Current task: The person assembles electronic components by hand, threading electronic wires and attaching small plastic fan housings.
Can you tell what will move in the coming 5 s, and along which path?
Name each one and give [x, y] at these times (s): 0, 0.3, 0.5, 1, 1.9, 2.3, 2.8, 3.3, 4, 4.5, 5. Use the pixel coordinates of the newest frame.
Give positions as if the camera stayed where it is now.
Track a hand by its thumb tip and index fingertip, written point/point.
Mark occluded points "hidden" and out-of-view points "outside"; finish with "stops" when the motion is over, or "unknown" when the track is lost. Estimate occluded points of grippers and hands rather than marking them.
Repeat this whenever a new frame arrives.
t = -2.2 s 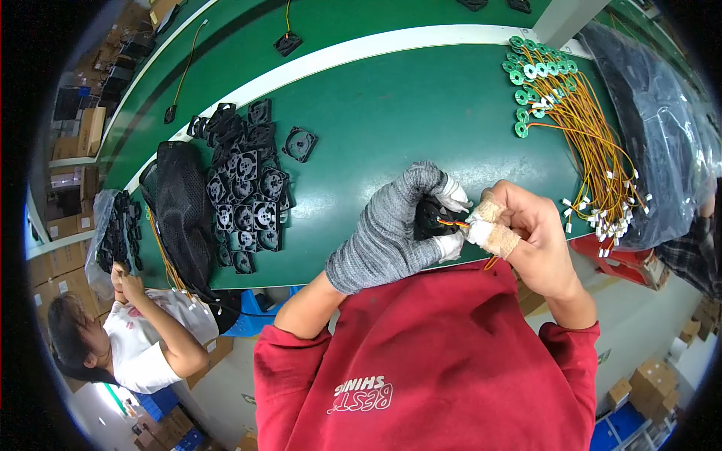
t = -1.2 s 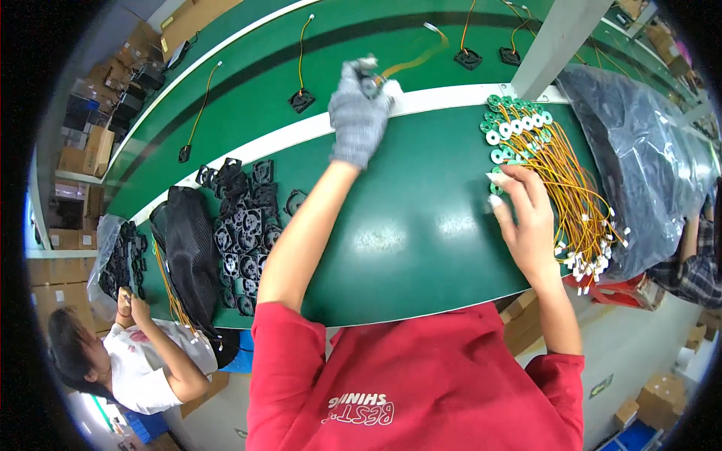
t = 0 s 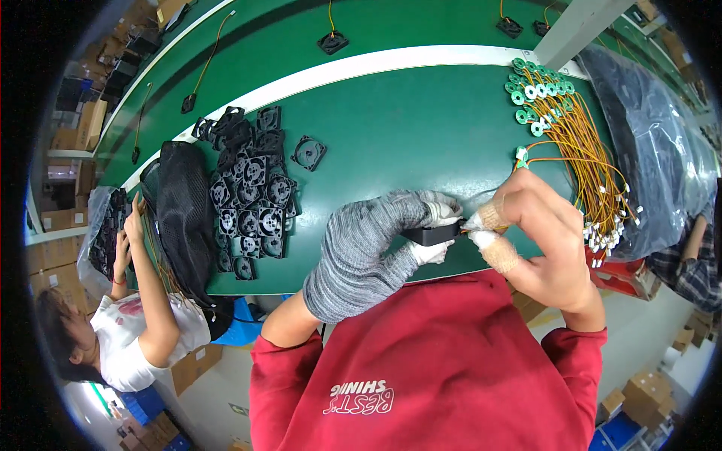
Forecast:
black fan housing with orange wire: [433, 232] [455, 233] [452, 211] [432, 222] [256, 19] [277, 40] [300, 47] [300, 47] [300, 47] hidden hidden
black plastic fan housing: [308, 152] [308, 152] [308, 152] [308, 152] [308, 152] [308, 152] [329, 170] [353, 191] [375, 206] [403, 225] [418, 239]
round circuit board with orange wire: hidden hidden hidden hidden [488, 40] [486, 38] outside [563, 113] [568, 133] [543, 171] [508, 216]
left hand: [437, 245]/[443, 212] [431, 258]/[452, 237] [436, 240]/[453, 214] [444, 244]/[444, 217] [244, 19]/[252, 20] [302, 41]/[279, 38] [349, 185]/[349, 153] [373, 207]/[354, 161] [403, 221]/[361, 171] [413, 244]/[391, 193] [426, 267]/[410, 214]
right hand: [482, 237]/[494, 222] [485, 245]/[493, 230] [472, 232]/[486, 213] [480, 223]/[486, 208] [546, 167]/[547, 149] [500, 50]/[502, 41] outside [589, 139]/[593, 122] [571, 140]/[570, 126] unknown

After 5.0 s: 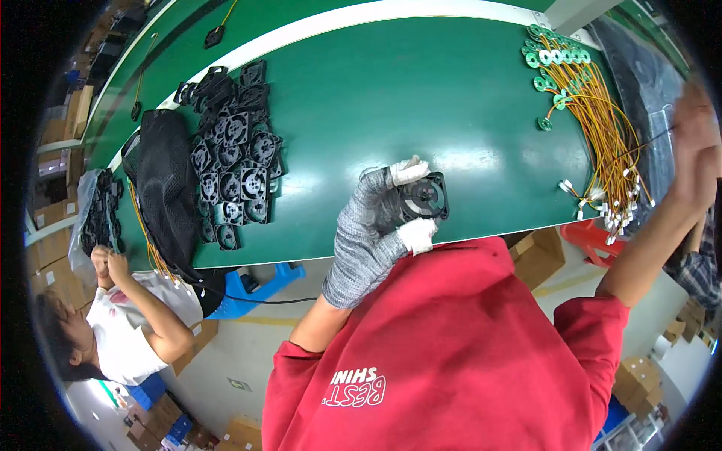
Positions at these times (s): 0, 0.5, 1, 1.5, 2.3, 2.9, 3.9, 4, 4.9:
black plastic fan housing: [423, 197] [455, 222] [458, 224] [460, 221] [451, 220] [450, 228] [439, 217] [440, 218] [434, 245]
round circuit board with orange wire: [524, 177] [479, 226] [468, 231] [459, 223] [449, 219] [449, 228] hidden hidden [431, 252]
left hand: [430, 231]/[412, 170] [448, 253]/[447, 174] [452, 253]/[462, 192] [462, 249]/[467, 183] [452, 229]/[459, 187] [437, 218]/[447, 191] [453, 241]/[455, 168] [451, 238]/[459, 169] [462, 274]/[458, 223]

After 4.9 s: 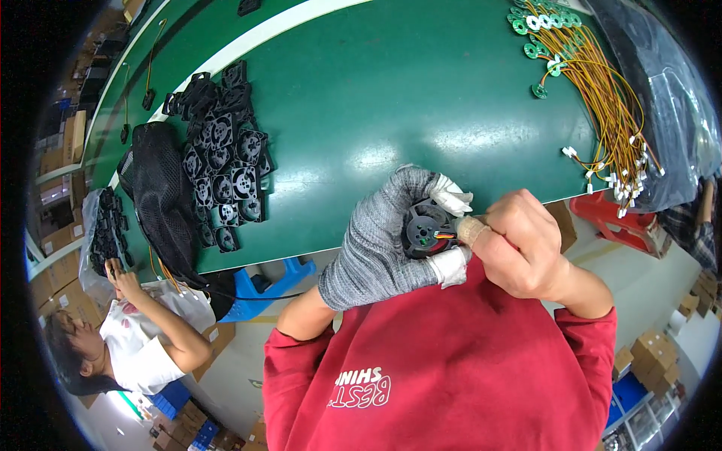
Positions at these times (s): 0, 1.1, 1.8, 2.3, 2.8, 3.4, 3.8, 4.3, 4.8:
black plastic fan housing: [429, 229] [437, 235] [451, 241] [479, 240] [454, 201] [444, 194] outside outside outside
left hand: [460, 258]/[450, 203] [450, 265]/[447, 215] [446, 268]/[453, 215] [463, 260]/[469, 231] [454, 217]/[456, 191] [437, 205]/[440, 163] outside [246, 37]/[230, 21] [341, 166]/[311, 128]
right hand: [470, 245]/[467, 228] [488, 245]/[491, 227] [493, 263]/[496, 238] [500, 240]/[512, 225] [492, 196]/[491, 194] [495, 203]/[486, 194] [575, 81]/[569, 55] [581, 82]/[575, 65] unknown

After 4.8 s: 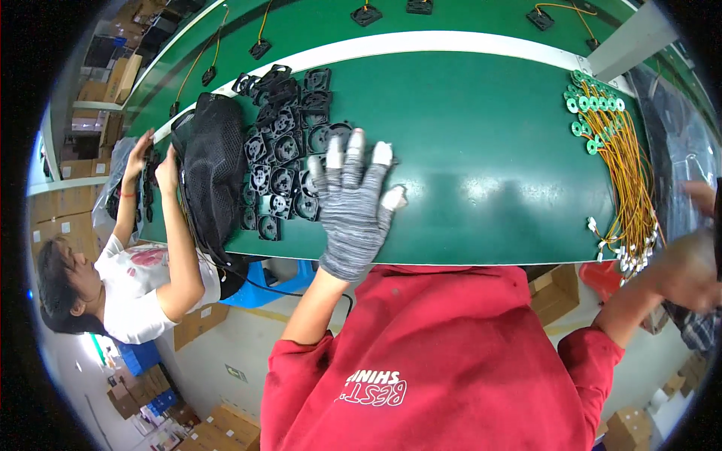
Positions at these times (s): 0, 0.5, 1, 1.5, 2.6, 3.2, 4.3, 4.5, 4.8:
black plastic fan housing: hidden [450, 206] [483, 246] [501, 262] [492, 257] [492, 257] [494, 261] [487, 259] [480, 262]
black plastic fan housing: [340, 135] [355, 134] stops
round circuit board with orange wire: hidden [512, 231] [505, 258] [505, 268] [492, 263] [491, 257] hidden hidden hidden
left hand: [398, 191]/[382, 151] [459, 230]/[449, 174] [474, 276]/[486, 210] [487, 280]/[508, 231] [494, 279]/[510, 222] [494, 268]/[507, 221] [483, 290]/[503, 241] [489, 288]/[507, 228] [491, 283]/[501, 228]

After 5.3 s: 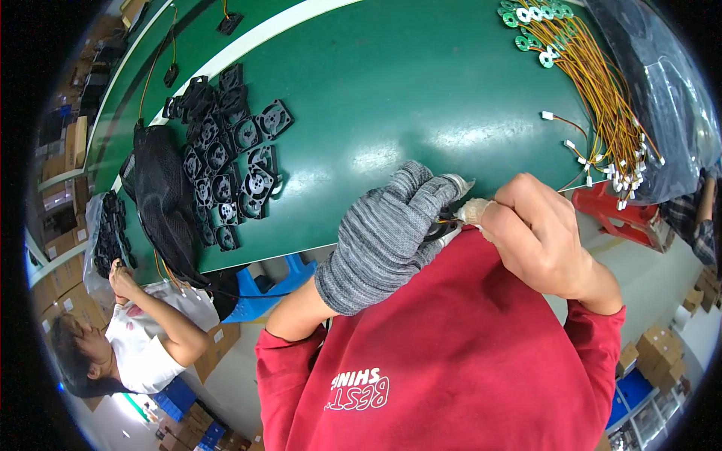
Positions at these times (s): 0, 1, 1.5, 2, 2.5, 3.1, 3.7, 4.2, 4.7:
black plastic fan housing: [442, 222] [461, 417] [495, 384] [475, 223] [477, 225] [479, 262] [472, 214] outside outside
left hand: [452, 225]/[456, 182] [473, 375]/[515, 342] [475, 345]/[498, 274] [464, 242]/[468, 209] [465, 256]/[473, 208] [466, 281]/[474, 246] [458, 232]/[453, 181] [337, 15]/[363, 4] outside
right hand: [489, 227]/[483, 211] [488, 356]/[497, 353] [505, 321]/[510, 317] [494, 243]/[500, 228] [505, 249]/[509, 230] [501, 260]/[512, 244] [500, 225]/[497, 221] [631, 120]/[635, 101] [550, 77]/[545, 52]

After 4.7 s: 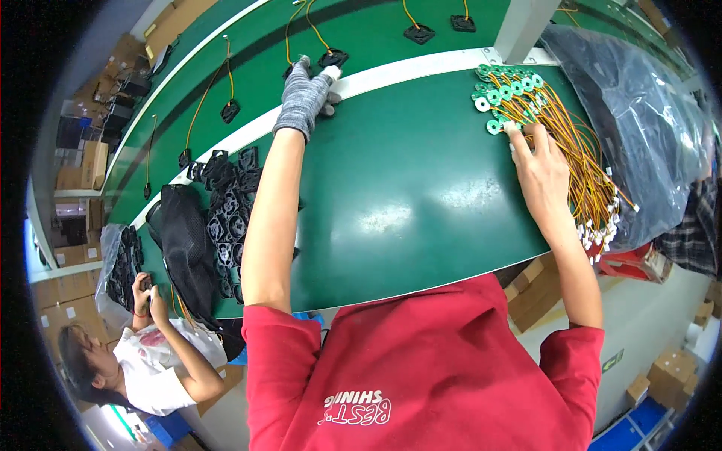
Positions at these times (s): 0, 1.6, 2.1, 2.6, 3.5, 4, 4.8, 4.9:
black plastic fan housing: [296, 71] [312, 76] [312, 76] hidden hidden hidden hidden hidden
black plastic fan housing: hidden [360, 231] [371, 245] [384, 236] [409, 283] [422, 297] stops
round circuit board with orange wire: hidden hidden hidden [641, 212] [438, 279] [425, 297] stops
left hand: [335, 73]/[307, 64] [353, 243]/[350, 193] [382, 254]/[383, 218] [384, 244]/[354, 206] [418, 306]/[407, 251] [419, 328]/[426, 269] [429, 315]/[431, 254] [429, 313]/[430, 254]

